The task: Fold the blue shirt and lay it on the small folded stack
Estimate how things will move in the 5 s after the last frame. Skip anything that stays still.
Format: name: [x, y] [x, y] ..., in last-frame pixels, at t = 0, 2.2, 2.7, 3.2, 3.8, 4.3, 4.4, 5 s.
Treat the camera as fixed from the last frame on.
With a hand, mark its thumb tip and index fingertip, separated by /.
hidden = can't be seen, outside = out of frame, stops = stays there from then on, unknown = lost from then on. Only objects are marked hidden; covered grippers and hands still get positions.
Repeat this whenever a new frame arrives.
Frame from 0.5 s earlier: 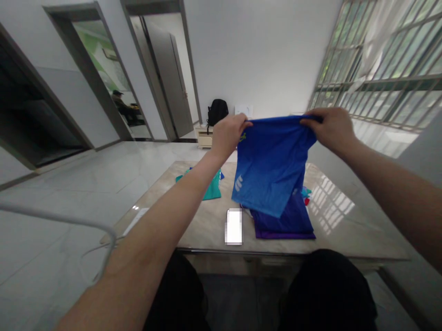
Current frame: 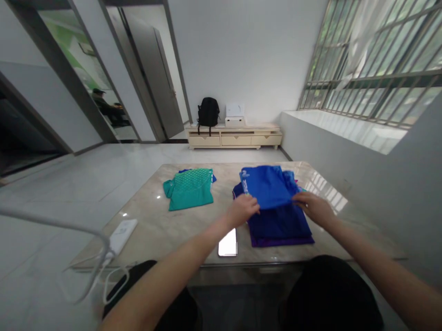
blue shirt with 2024 lettering: [269, 187] [274, 206] stops
teal patterned shirt: [190, 189] [256, 330] [243, 309] [251, 303] [256, 303] stops
left hand: [260, 212]/[255, 211] [272, 310]/[275, 300] unknown
right hand: [295, 201]/[290, 201] [263, 286]/[256, 303] [225, 267]/[222, 265] [241, 243]/[238, 245] [236, 243]/[232, 238] stops

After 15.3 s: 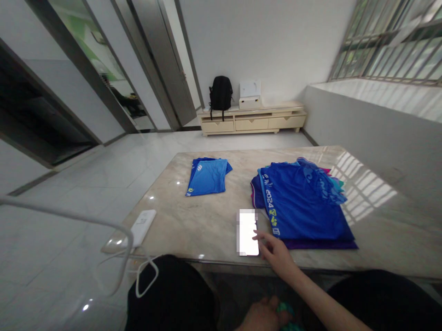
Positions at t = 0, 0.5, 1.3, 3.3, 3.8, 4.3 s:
teal patterned shirt: [285, 313] [284, 313] [278, 310] hidden [255, 324] outside
right hand: [260, 244]/[253, 234] [260, 243]/[254, 231] [273, 294]/[266, 283] unknown

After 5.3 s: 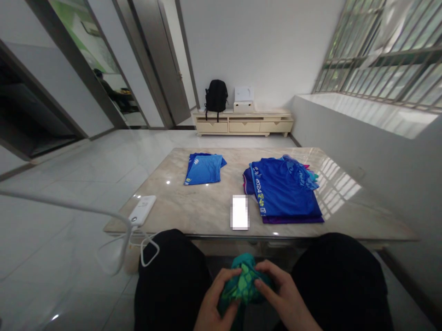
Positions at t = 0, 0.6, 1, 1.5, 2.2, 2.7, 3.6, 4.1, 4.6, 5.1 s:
teal patterned shirt: [244, 283] [249, 295] [245, 292] [243, 299] [255, 286] [258, 276] stops
left hand: [237, 300]/[239, 274] [248, 297]/[254, 290] [241, 288]/[248, 289] [234, 280]/[235, 278] [256, 278]/[258, 278] [270, 270]/[262, 273] [269, 270]/[264, 275] stops
right hand: [255, 281]/[253, 276] [257, 285]/[264, 286] [256, 285]/[263, 284] [248, 291]/[246, 288] [244, 217]/[241, 213] [246, 212]/[242, 209] [248, 213]/[243, 207] [249, 212]/[244, 206] [249, 212]/[244, 207] [249, 213]/[244, 210]

